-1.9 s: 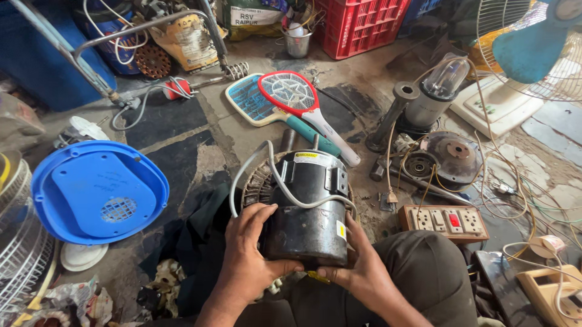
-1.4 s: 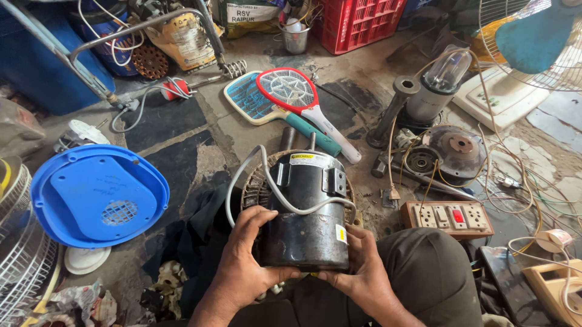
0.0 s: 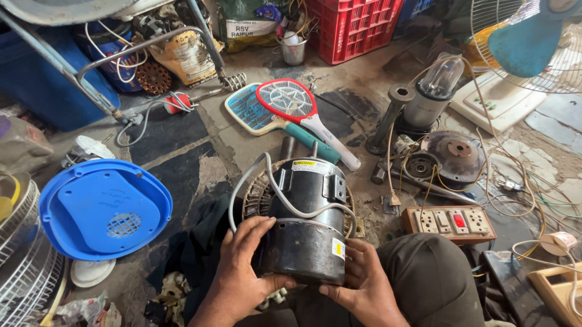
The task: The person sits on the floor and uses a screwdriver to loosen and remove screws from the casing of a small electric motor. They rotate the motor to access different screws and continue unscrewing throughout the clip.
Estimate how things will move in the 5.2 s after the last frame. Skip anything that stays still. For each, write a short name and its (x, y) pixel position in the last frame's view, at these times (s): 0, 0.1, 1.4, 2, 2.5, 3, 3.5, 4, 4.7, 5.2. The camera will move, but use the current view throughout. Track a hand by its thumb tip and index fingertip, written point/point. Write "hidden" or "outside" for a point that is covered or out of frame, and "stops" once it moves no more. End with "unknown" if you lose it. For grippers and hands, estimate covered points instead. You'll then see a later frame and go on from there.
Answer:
black motor end cover with yellow label: (306, 252) (304, 252) (300, 275) (304, 258) (299, 264) (299, 267) (304, 270) (308, 259) (306, 249) (309, 248)
left hand: (295, 285)/(273, 216) (291, 283)/(268, 217) (257, 271)/(262, 253) (287, 303)/(283, 289) (258, 235)/(260, 218) (274, 319)/(246, 269) (299, 302)/(268, 237) (304, 293)/(268, 226) (302, 283)/(268, 218) (301, 285)/(260, 221)
right hand: (322, 287)/(345, 238) (320, 290)/(345, 238) (315, 307)/(341, 250) (322, 293)/(338, 235) (323, 295)/(337, 233) (321, 299)/(332, 239) (324, 299)/(354, 226) (327, 291)/(349, 232) (313, 288)/(346, 226) (318, 285)/(347, 227)

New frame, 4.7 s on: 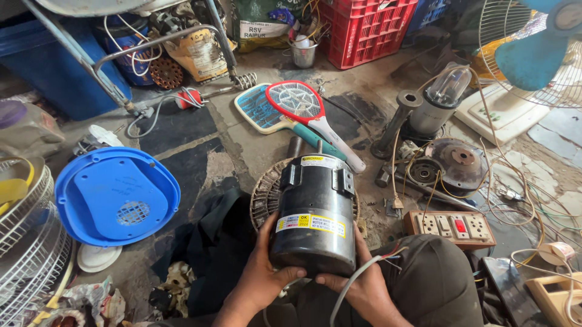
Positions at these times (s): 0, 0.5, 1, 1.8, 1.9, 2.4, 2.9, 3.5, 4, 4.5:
black electric motor: (315, 195) (315, 193) (320, 183) (317, 181) (317, 181) (317, 182) (314, 175) (315, 200) (307, 202) (297, 205)
black motor end cover with yellow label: (313, 243) (315, 243) (333, 226) (333, 220) (332, 220) (331, 222) (324, 212) (306, 245) (297, 244) (292, 249)
left hand: (308, 274)/(277, 211) (307, 278)/(268, 215) (337, 259)/(292, 215) (337, 252)/(290, 216) (337, 253)/(290, 214) (332, 255)/(288, 213) (327, 245)/(277, 199) (290, 269)/(278, 198) (275, 273)/(263, 223) (277, 273)/(252, 239)
right hand: (318, 280)/(352, 223) (323, 279)/(353, 224) (352, 256)/(361, 197) (354, 244)/(357, 198) (353, 245)/(355, 199) (349, 254)/(358, 202) (343, 247)/(348, 181) (315, 286)/(346, 236) (346, 176)/(341, 167) (331, 170)/(322, 179)

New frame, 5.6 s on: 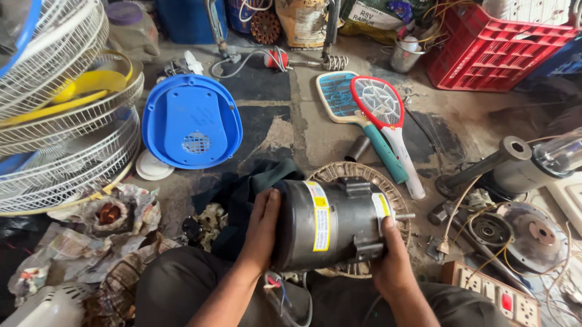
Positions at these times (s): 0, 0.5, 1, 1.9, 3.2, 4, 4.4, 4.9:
black electric motor: (346, 223) (345, 224) (338, 224) (332, 227) (332, 227) (327, 226) (322, 222) (319, 224)
black motor end cover with yellow label: (300, 225) (299, 231) (296, 232) (286, 239) (288, 237) (283, 236) (276, 234) (271, 236)
left hand: (272, 196)/(284, 193) (260, 216)/(286, 211) (261, 214)/(269, 210) (281, 248)/(258, 199) (289, 252)/(260, 194) (280, 252)/(258, 196) (275, 246)/(257, 195) (273, 250)/(252, 198)
right hand: (390, 219)/(368, 214) (392, 215)/(370, 211) (383, 217)/(366, 209) (377, 217)/(363, 204) (375, 217)/(362, 203) (369, 219)/(361, 203) (363, 217)/(358, 200) (363, 217)/(359, 199)

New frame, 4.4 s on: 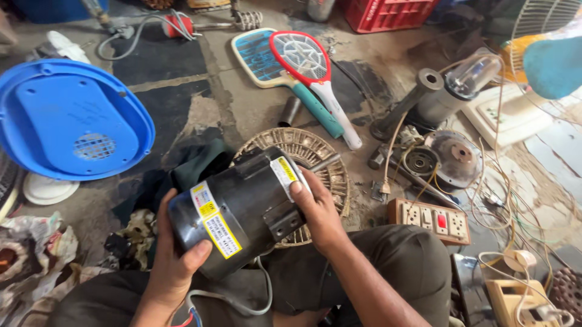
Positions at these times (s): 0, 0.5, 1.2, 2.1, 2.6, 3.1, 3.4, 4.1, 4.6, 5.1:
black electric motor: (255, 202) (252, 205) (258, 206) (257, 201) (243, 202) (242, 202) (240, 200) (242, 203) (244, 202) (251, 203)
left hand: (205, 244)/(176, 192) (205, 248)/(172, 196) (208, 250)/(173, 197) (209, 248)/(178, 194) (214, 250)/(174, 194) (217, 250)/(176, 193) (213, 250)/(176, 192) (212, 251)/(177, 193) (216, 249)/(177, 191) (229, 245)/(178, 191)
right hand: (295, 185)/(291, 168) (293, 187)/(290, 167) (370, 181)/(366, 173) (354, 144)/(354, 136) (246, 214)/(238, 201) (246, 217)/(236, 200) (235, 220)/(229, 203) (223, 218)/(232, 204) (224, 214)/(231, 200) (218, 213)/(231, 206)

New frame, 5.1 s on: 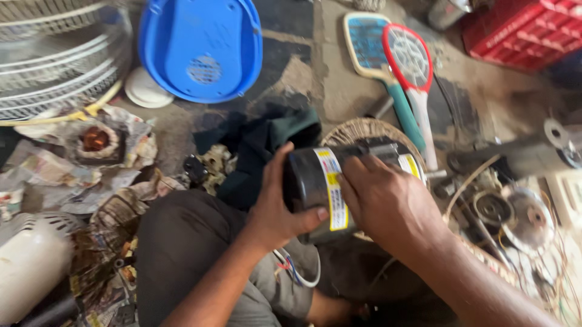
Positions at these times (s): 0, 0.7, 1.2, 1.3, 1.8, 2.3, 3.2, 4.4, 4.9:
black electric motor: (359, 184) (352, 183) (348, 186) (346, 184) (333, 185) (331, 185) (330, 184) (352, 177) (349, 181)
black motor end cover with yellow label: (317, 193) (311, 190) (301, 195) (301, 192) (290, 188) (287, 186) (288, 183) (307, 185) (307, 188)
left hand: (326, 215)/(288, 145) (318, 212)/(288, 146) (306, 208)/(280, 147) (304, 210)/(280, 145) (292, 208)/(271, 143) (288, 203)/(270, 144) (286, 199)/(272, 140) (311, 197)/(284, 134) (312, 204)/(285, 139)
right hand: (340, 182)/(355, 181) (347, 198)/(355, 186) (347, 193)/(355, 187) (347, 192)/(355, 189) (352, 201)/(356, 186) (350, 191)/(363, 184) (354, 185)/(353, 171) (353, 194)/(356, 185) (349, 194)/(357, 189)

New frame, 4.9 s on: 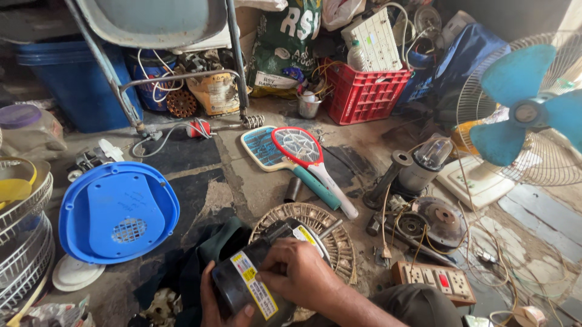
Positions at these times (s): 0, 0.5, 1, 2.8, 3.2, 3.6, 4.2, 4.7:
black motor end cover with yellow label: (244, 290) (229, 293) (233, 289) hidden (235, 284) (243, 282) stops
left hand: (251, 302)/(210, 257) (237, 310)/(205, 264) (236, 309)/(206, 266) unknown
right hand: (261, 279)/(267, 272) (253, 282)/(263, 271) (263, 278)/(268, 256) outside outside outside (424, 286)/(425, 278) (440, 309)/(446, 313)

